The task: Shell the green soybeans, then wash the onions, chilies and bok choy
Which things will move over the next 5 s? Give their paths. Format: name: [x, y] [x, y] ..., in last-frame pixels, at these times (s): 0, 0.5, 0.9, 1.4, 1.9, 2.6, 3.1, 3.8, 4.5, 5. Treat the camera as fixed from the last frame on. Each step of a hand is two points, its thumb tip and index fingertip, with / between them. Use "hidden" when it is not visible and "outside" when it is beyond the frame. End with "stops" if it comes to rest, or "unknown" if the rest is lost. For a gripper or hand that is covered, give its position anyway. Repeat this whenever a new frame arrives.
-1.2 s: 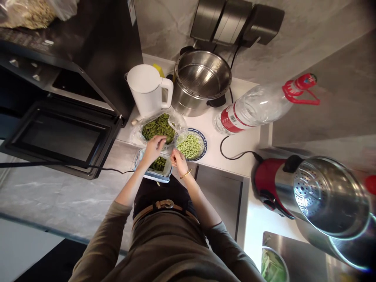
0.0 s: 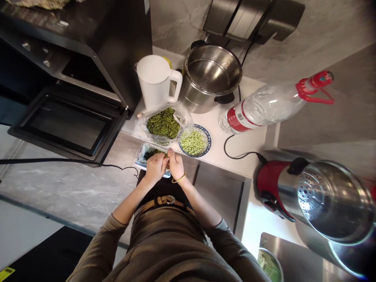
green soybean pod: [167, 157] [164, 156] [163, 156] [161, 156] [161, 154] [157, 154] hidden hidden hidden hidden
left hand: [167, 157]/[165, 163] [163, 157]/[162, 165] [165, 165]/[162, 170] [158, 156]/[157, 162] [160, 156]/[161, 157] [154, 150]/[156, 156] [161, 156]/[165, 153] [161, 154]/[163, 154] [151, 149]/[155, 147] [160, 129]/[163, 127]
right hand: [168, 148]/[171, 161] [166, 149]/[167, 161] [158, 152]/[165, 162] [164, 152]/[163, 160] [164, 149]/[166, 161] [160, 157]/[159, 163] [161, 157]/[161, 160] [161, 154]/[162, 159] [169, 155]/[168, 150] [169, 162]/[165, 154]

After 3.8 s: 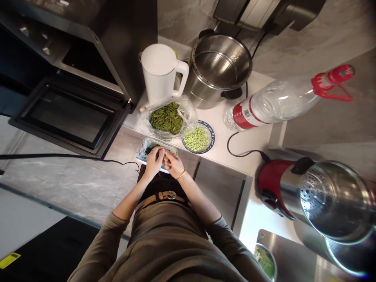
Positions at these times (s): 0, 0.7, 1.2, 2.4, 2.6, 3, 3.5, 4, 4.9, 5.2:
green soybean pod: hidden hidden hidden [159, 125] [161, 139] [167, 148] [169, 149] [169, 152] stops
left hand: [163, 149]/[166, 150] [154, 144]/[158, 142] [163, 124]/[166, 122] [163, 126]/[164, 125] [166, 136]/[167, 135] [167, 149]/[168, 149] [167, 153]/[166, 158] [166, 155]/[164, 161] stops
right hand: [163, 150]/[164, 155] [172, 151]/[171, 145] [171, 157]/[167, 149] [171, 146]/[170, 152] [178, 139]/[176, 150] [173, 142]/[174, 150] [173, 150]/[170, 156] [171, 152]/[168, 158] [168, 153]/[167, 159] [168, 156]/[167, 159]

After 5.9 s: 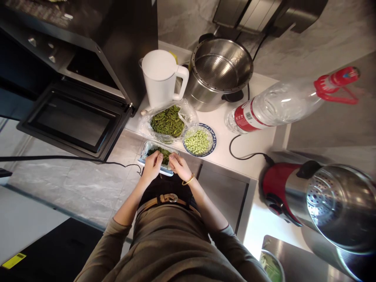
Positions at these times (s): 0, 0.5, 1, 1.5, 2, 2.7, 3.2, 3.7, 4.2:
green soybean pod: hidden hidden hidden hidden [167, 119] [173, 154] [172, 154] [172, 154] [163, 154]
left hand: [162, 154]/[161, 163] [167, 129]/[170, 128] [171, 125]/[170, 122] [174, 125]/[172, 123] [169, 122]/[171, 119] [173, 156]/[171, 159] [170, 153]/[169, 164] [172, 159]/[169, 165] [162, 155]/[160, 164]
right hand: [168, 156]/[173, 163] [178, 153]/[179, 150] [178, 154]/[179, 149] [176, 152]/[174, 149] [176, 151]/[175, 151] [174, 146]/[177, 157] [174, 150]/[171, 157] [171, 148]/[170, 155] [165, 152]/[166, 158]

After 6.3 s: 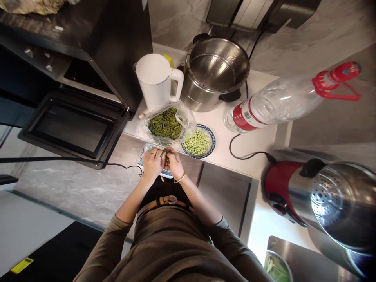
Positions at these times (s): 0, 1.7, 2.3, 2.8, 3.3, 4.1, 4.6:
left hand: [163, 153]/[163, 156] [163, 170]/[167, 169] [175, 171]/[176, 169] [177, 152]/[178, 151] [181, 182]/[185, 181] [188, 147]/[185, 139] [160, 135]/[150, 127]
right hand: [166, 153]/[164, 152] [195, 139]/[195, 130] [187, 174]/[185, 172] [181, 168]/[179, 166] [184, 182]/[183, 177] [195, 145]/[193, 134] [189, 134]/[194, 121]

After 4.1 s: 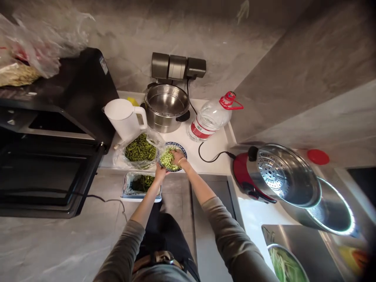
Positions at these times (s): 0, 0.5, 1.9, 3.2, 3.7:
left hand: [166, 165]/[162, 159] [137, 160]/[126, 155] [130, 149]/[131, 151] [128, 150]/[126, 147] [137, 153]/[129, 149]
right hand: [172, 161]/[168, 152] [163, 153]/[164, 141] [142, 154]/[138, 156] [150, 160]/[146, 143] [145, 162]/[143, 148]

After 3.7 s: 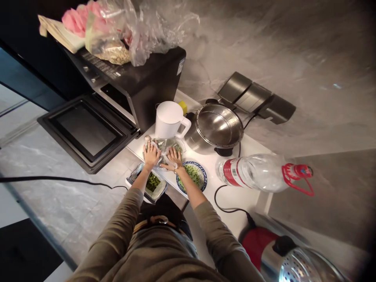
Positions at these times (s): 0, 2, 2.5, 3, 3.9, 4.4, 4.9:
clear plastic bag of green soybean pods: [164, 150] outside outside outside outside outside outside
left hand: [160, 151]/[156, 142] outside outside outside outside outside outside
right hand: [162, 162]/[168, 149] outside outside outside outside outside outside

